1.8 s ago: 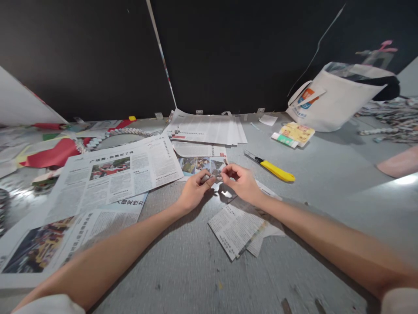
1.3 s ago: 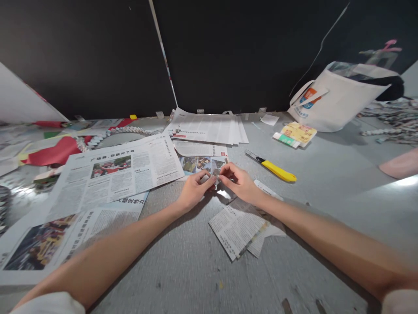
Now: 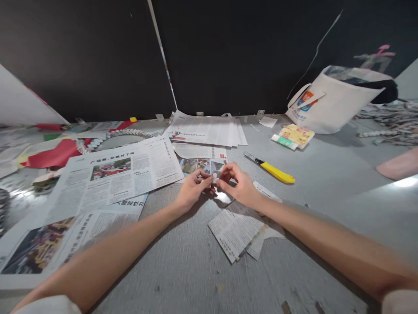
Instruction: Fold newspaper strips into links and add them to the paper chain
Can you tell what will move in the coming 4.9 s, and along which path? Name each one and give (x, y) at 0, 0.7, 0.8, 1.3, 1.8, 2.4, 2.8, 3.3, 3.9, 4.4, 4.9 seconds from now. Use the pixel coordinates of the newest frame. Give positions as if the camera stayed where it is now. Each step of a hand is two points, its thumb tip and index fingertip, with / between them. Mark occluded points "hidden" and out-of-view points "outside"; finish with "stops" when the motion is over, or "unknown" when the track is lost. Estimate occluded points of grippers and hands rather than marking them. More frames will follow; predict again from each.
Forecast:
short folded newspaper chain: (215, 181) (216, 179) (218, 178) (228, 169) (227, 168) (226, 167) (221, 176) (225, 168) hidden hidden hidden
small newspaper piece: (234, 229) (234, 229) (234, 229) (234, 229) (237, 223) (234, 218) (233, 217) (228, 188) (217, 168) (214, 168) (215, 175)
left hand: (216, 177)/(209, 181) (218, 179)/(214, 180) (219, 179)/(215, 178) (230, 233)/(241, 205) (231, 228)/(246, 217) (231, 220)/(243, 215) (231, 220)/(242, 213) (217, 190)/(222, 197) (204, 168)/(208, 179) (206, 171)/(204, 170) (203, 170)/(204, 175)
right hand: (218, 181)/(222, 175) (218, 182)/(218, 178) (219, 179)/(221, 175) (231, 163)/(235, 162) (231, 163)/(234, 162) (233, 164)/(235, 162) (225, 173)/(227, 170) (228, 168)/(228, 164) (226, 167)/(225, 174) (227, 168)/(225, 171) (235, 172)/(228, 175)

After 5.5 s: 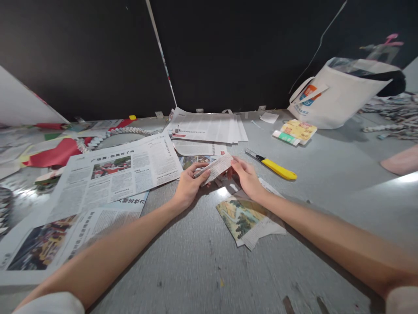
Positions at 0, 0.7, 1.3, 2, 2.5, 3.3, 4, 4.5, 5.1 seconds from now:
small newspaper piece: (215, 168) (214, 169) (216, 166) (215, 165) (219, 170) (218, 171) (218, 172) (219, 171) (222, 172)
left hand: (212, 171)/(209, 166) (208, 166)/(205, 170) (206, 164)/(206, 182) (205, 166)/(205, 169) (205, 176)/(210, 175) (219, 179)/(220, 182) (219, 178)/(219, 189) (219, 177)/(214, 191) (220, 179)/(212, 194)
right hand: (230, 160)/(225, 163) (227, 161)/(227, 174) (228, 160)/(228, 174) (229, 161)/(228, 165) (234, 163)/(233, 163) (231, 161)/(225, 164) (223, 168)/(225, 178) (227, 164)/(231, 178) (225, 166)/(231, 177)

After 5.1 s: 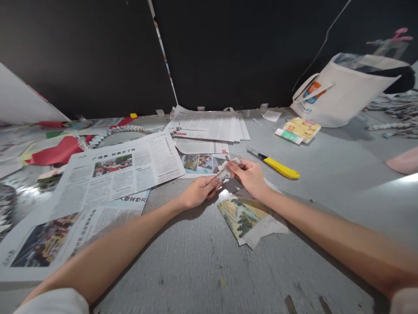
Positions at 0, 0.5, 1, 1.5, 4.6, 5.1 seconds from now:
left hand: (222, 178)/(214, 193) (220, 174)/(215, 188) (218, 173)/(220, 187) (214, 175)/(211, 176) unknown
right hand: (226, 164)/(233, 176) (232, 158)/(234, 168) (225, 163)/(231, 175) (232, 166)/(231, 167) stops

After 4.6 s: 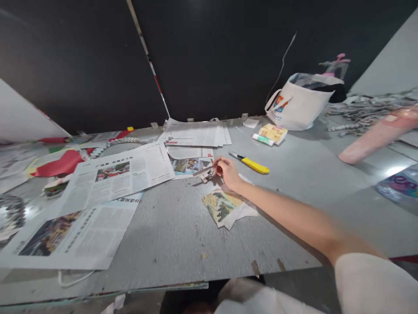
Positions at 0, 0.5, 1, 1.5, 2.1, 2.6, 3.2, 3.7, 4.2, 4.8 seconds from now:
short folded newspaper chain: (208, 176) (206, 176) (207, 177) (211, 171) (208, 165) (207, 165) (208, 167) stops
small newspaper piece: (204, 170) (202, 171) (203, 172) (208, 165) (209, 162) (208, 162) (215, 159) stops
right hand: (216, 163)/(214, 166) (214, 164)/(213, 167) (215, 166)/(213, 167) (210, 163)/(210, 167) (207, 159)/(206, 170) (208, 160)/(203, 168) (213, 156)/(209, 164) (217, 153)/(212, 161) (208, 160)/(214, 175) (207, 161)/(208, 173)

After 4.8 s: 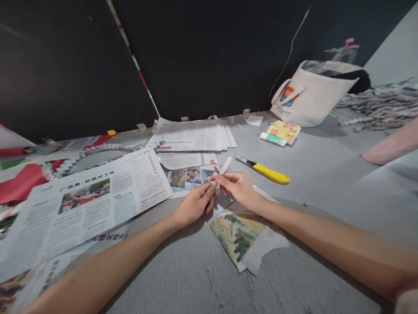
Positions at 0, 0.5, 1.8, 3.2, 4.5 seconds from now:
small newspaper piece: (224, 168) (214, 182) (215, 177) (212, 184) (211, 181)
left hand: (216, 186)/(216, 199) (215, 185)/(214, 201) (213, 182)/(213, 194) (212, 181)/(210, 193) (214, 183)/(214, 195)
right hand: (215, 175)/(217, 189) (220, 181)/(206, 175) (218, 173)/(223, 188) (211, 183)/(216, 193) (212, 182)/(215, 184)

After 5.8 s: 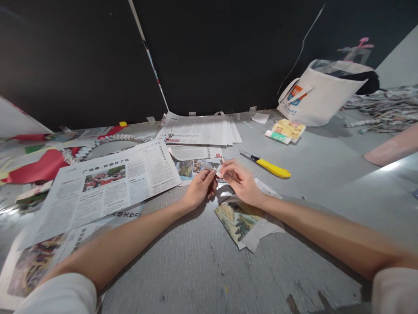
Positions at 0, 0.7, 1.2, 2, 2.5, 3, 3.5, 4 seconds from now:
small newspaper piece: (217, 172) (209, 167) (212, 168) (208, 167) (209, 166) (213, 162) (219, 169) (217, 171)
left hand: (217, 169)/(214, 184) (216, 169)/(211, 178) (219, 171)/(213, 179) (217, 169)/(211, 179) (217, 170)/(213, 179) (217, 169)/(214, 179) (224, 176)/(220, 186) (221, 175)/(218, 186)
right hand: (223, 174)/(222, 178) (217, 175)/(221, 181) (218, 176)/(223, 181) (215, 177)/(219, 185) (216, 176)/(224, 188) (222, 168)/(218, 170) (222, 171)/(214, 171) (223, 172)/(211, 167)

